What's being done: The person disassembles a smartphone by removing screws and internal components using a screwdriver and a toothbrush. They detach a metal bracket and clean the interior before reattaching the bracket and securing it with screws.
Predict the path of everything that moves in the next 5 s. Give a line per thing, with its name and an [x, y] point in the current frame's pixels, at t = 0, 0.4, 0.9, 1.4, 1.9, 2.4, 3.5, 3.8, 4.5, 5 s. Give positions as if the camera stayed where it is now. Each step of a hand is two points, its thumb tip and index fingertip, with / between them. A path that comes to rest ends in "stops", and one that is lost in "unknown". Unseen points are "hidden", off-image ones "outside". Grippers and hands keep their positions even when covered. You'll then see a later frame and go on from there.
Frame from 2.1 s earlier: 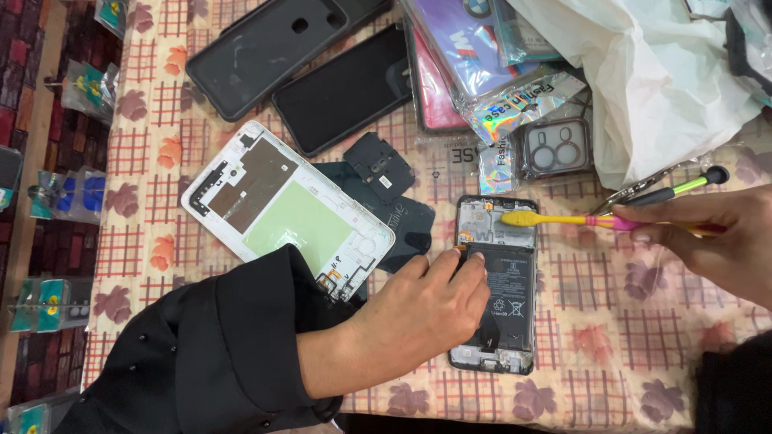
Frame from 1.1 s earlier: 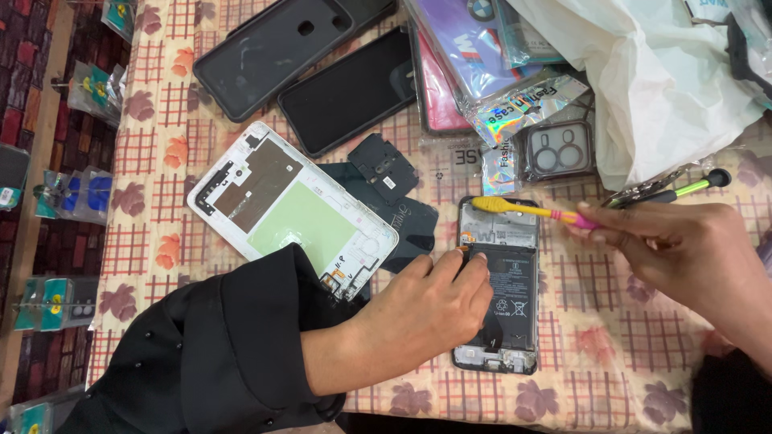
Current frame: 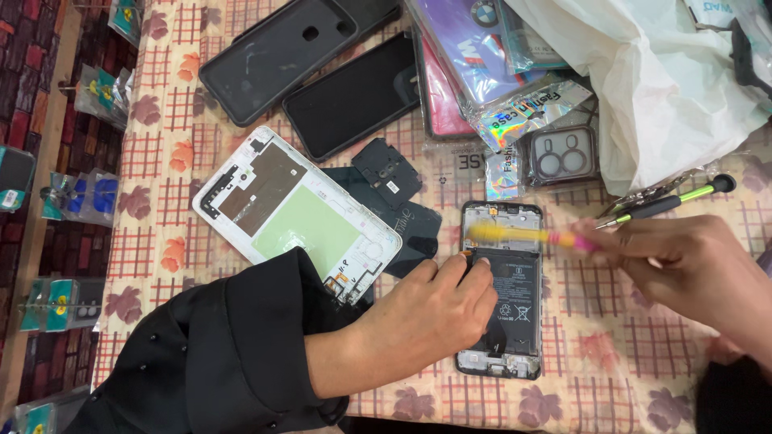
yellow and pink toothbrush: [564, 240] [562, 246] [578, 220] [580, 223] [595, 231] [605, 248] [605, 371] [601, 368] [642, 368] [613, 370]
left hand: [462, 304]/[471, 283] [463, 303]/[470, 283] [465, 303]/[472, 282] [463, 304]/[469, 286] [465, 308]/[468, 285] [471, 318]/[471, 285] [460, 298]/[457, 293] [460, 302]/[460, 295] [456, 300]/[452, 298] [465, 318]/[457, 295]
right hand: [622, 258]/[589, 232] [612, 259]/[586, 241] [620, 241]/[595, 229] [624, 244]/[599, 219] [642, 240]/[621, 215] [659, 249]/[636, 232] [631, 388]/[605, 360] [634, 391]/[605, 355] [659, 393]/[638, 364] [654, 389]/[626, 357]

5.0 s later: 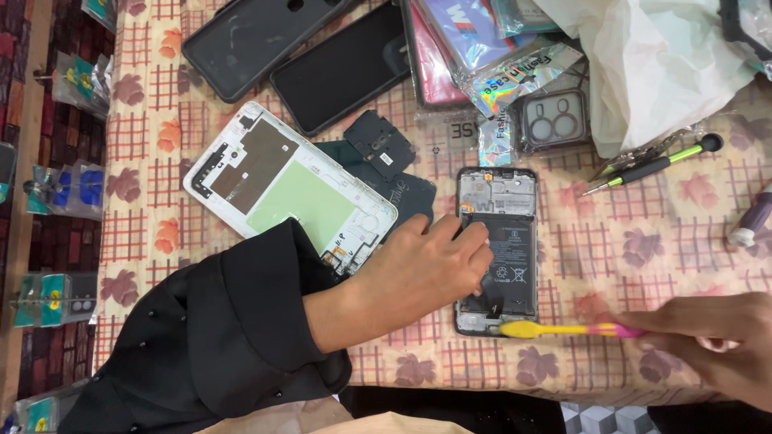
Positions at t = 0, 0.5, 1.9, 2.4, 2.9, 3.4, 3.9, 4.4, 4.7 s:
yellow and pink toothbrush: [606, 329] [602, 332] [581, 333] [611, 345] [703, 244] [677, 218] stops
phone motherboard: [635, 158] [635, 158] [635, 158] [635, 158] [635, 158] [638, 151] [683, 141] [508, 174] [489, 188]
black flex ribbon cable: [492, 301] [488, 301] [489, 297] [490, 298] [495, 297] [501, 296] [467, 247] stops
left hand: [463, 283]/[455, 260] [454, 261]/[453, 261] [465, 275]/[457, 253] [473, 289]/[459, 253] [471, 281]/[461, 253] [467, 271]/[462, 256] [492, 311]/[489, 264] [497, 315]/[491, 282] [495, 316]/[489, 281]
right hand: [644, 344]/[618, 316] [626, 354]/[604, 317] [628, 351]/[605, 318] [637, 358]/[613, 331] [696, 293]/[679, 266] [674, 168]/[680, 122] [682, 156]/[689, 139] [534, 175]/[525, 142] [517, 187]/[508, 168]

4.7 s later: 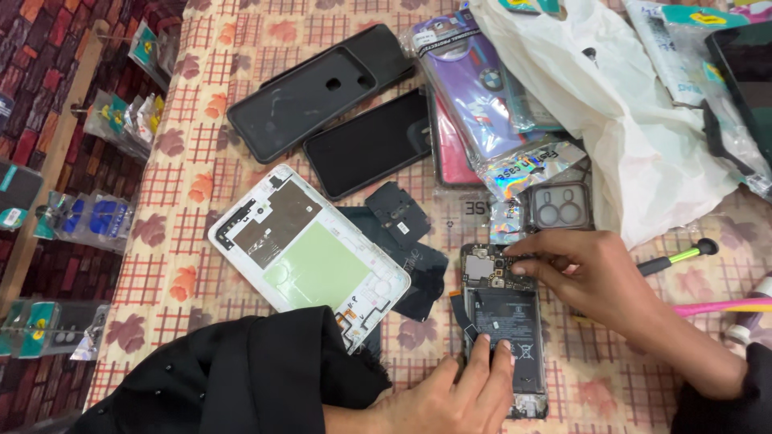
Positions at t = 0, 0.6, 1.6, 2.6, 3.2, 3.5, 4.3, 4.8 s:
black and green screwdriver: [663, 263] [663, 263] [663, 263] [663, 263] [629, 271] [668, 256] [622, 262] [568, 341]
black motherboard cover bracket: [398, 215] [398, 215] [398, 215] [408, 219] [413, 227] [452, 249] [501, 270] [504, 269]
left hand: [498, 395]/[493, 358] [496, 380]/[496, 357] [490, 392]/[505, 349] [402, 246]/[395, 184] [401, 252]/[414, 199] [448, 277]/[429, 225] [472, 285]/[477, 256] [475, 292]/[487, 253]
right hand: [521, 269]/[514, 250] [520, 272]/[515, 252] [494, 297]/[486, 253] [659, 286]/[627, 254] [621, 280]/[610, 242] [634, 261]/[642, 232] [619, 268]/[614, 247] [552, 350]/[544, 316]

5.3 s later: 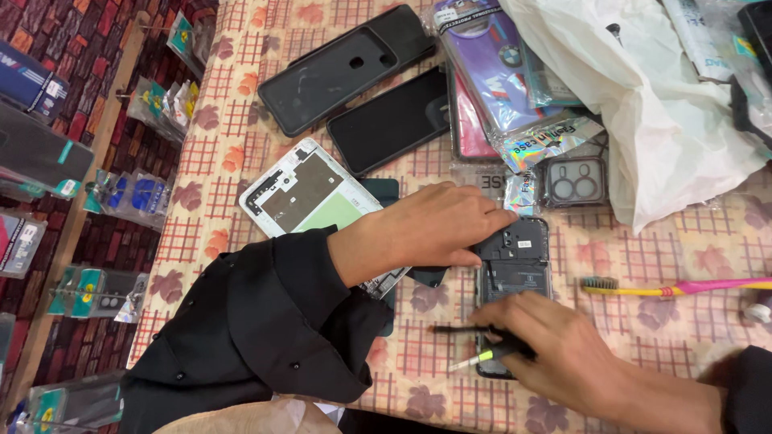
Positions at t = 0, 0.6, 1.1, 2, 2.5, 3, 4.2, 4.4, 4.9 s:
black and green screwdriver: [507, 347] [546, 347] [519, 323] [523, 363] [520, 383] stops
black motherboard cover bracket: [517, 239] [514, 241] [488, 205] [417, 195] stops
black flex ribbon cable: [464, 329] [453, 383] [458, 360] [466, 321] [503, 373] [500, 377] stops
left hand: [473, 267]/[509, 217] [476, 267]/[508, 226] [457, 222]/[472, 195] [501, 265]/[497, 253] [495, 271]/[508, 261] [502, 266]/[509, 256] stops
right hand: [505, 350]/[482, 319] [511, 421]/[480, 396] [497, 308]/[492, 290] [532, 359]/[497, 325] [527, 390]/[492, 351] [525, 388]/[489, 349] [530, 392]/[489, 347] stops

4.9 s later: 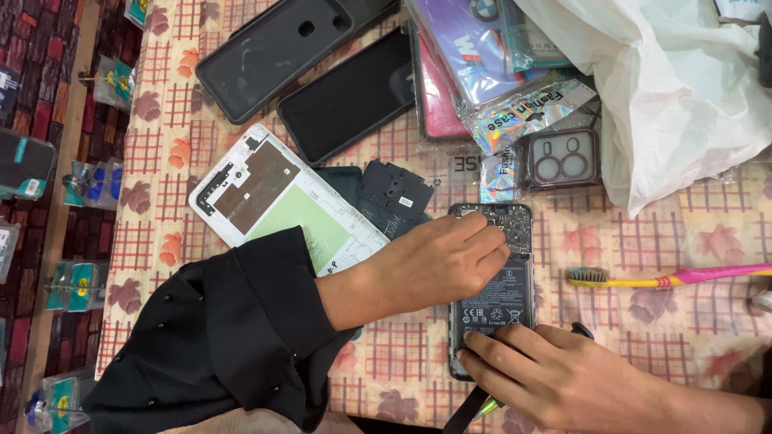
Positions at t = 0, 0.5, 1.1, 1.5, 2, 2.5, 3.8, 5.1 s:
black and green screwdriver: [496, 401] [566, 344] [518, 336] [513, 340] [508, 365] [513, 367] [514, 359] [515, 356]
black flex ribbon cable: [466, 412] [493, 375] [469, 300] [469, 299] [473, 289] [470, 288] [465, 279] [464, 276]
left hand: [483, 261]/[491, 248] [475, 262]/[501, 243] [465, 262]/[468, 242] [466, 252]/[445, 231] [466, 254]/[444, 235] [465, 254]/[440, 236] [474, 256]/[445, 240] [469, 251]/[438, 239]
right hand: [519, 400]/[475, 353] [512, 426]/[494, 407] [501, 323]/[482, 306] [500, 325]/[484, 307] [524, 340]/[470, 312] [524, 345]/[470, 314] [524, 337]/[475, 300] [526, 344]/[476, 301]

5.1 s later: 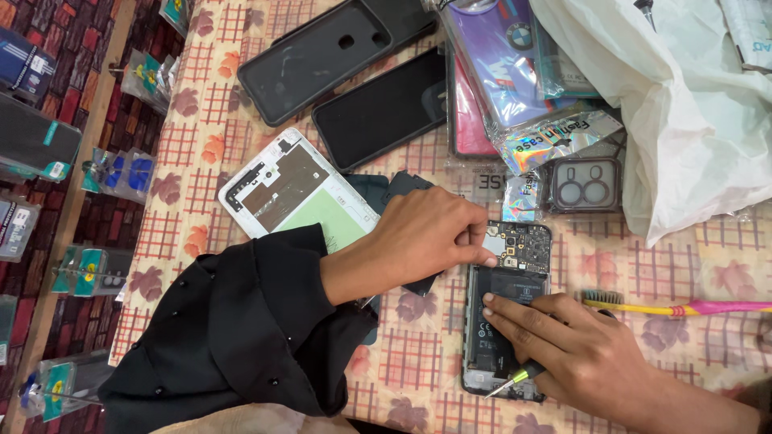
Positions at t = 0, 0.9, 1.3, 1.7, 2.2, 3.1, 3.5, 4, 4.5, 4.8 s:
black and green screwdriver: [532, 369] [526, 369] [528, 372] [525, 371] [526, 374] [530, 431] outside [530, 431] [533, 427] [581, 351]
black motherboard cover bracket: [409, 184] [409, 184] [409, 184] [409, 184] [409, 184] [409, 184] [431, 220] [531, 250] [531, 248] [523, 247]
black flex ribbon cable: [485, 287] [486, 285] [485, 287] [483, 286] [484, 286] [493, 310] stops
left hand: [493, 262]/[462, 249] [493, 263]/[464, 244] [482, 262]/[463, 244] [480, 262]/[456, 247] [477, 264]/[461, 247] [405, 190]/[404, 149] [418, 232]/[425, 184] [514, 275]/[515, 221] [518, 266]/[515, 228] [515, 263]/[515, 216]
right hand: [541, 358]/[496, 312] [534, 354]/[495, 309] [531, 354]/[490, 310] [527, 354]/[488, 310] [529, 355]/[489, 311] [528, 412]/[485, 377] [526, 416]/[486, 380] [524, 406]/[486, 375] [528, 405]/[488, 373] outside

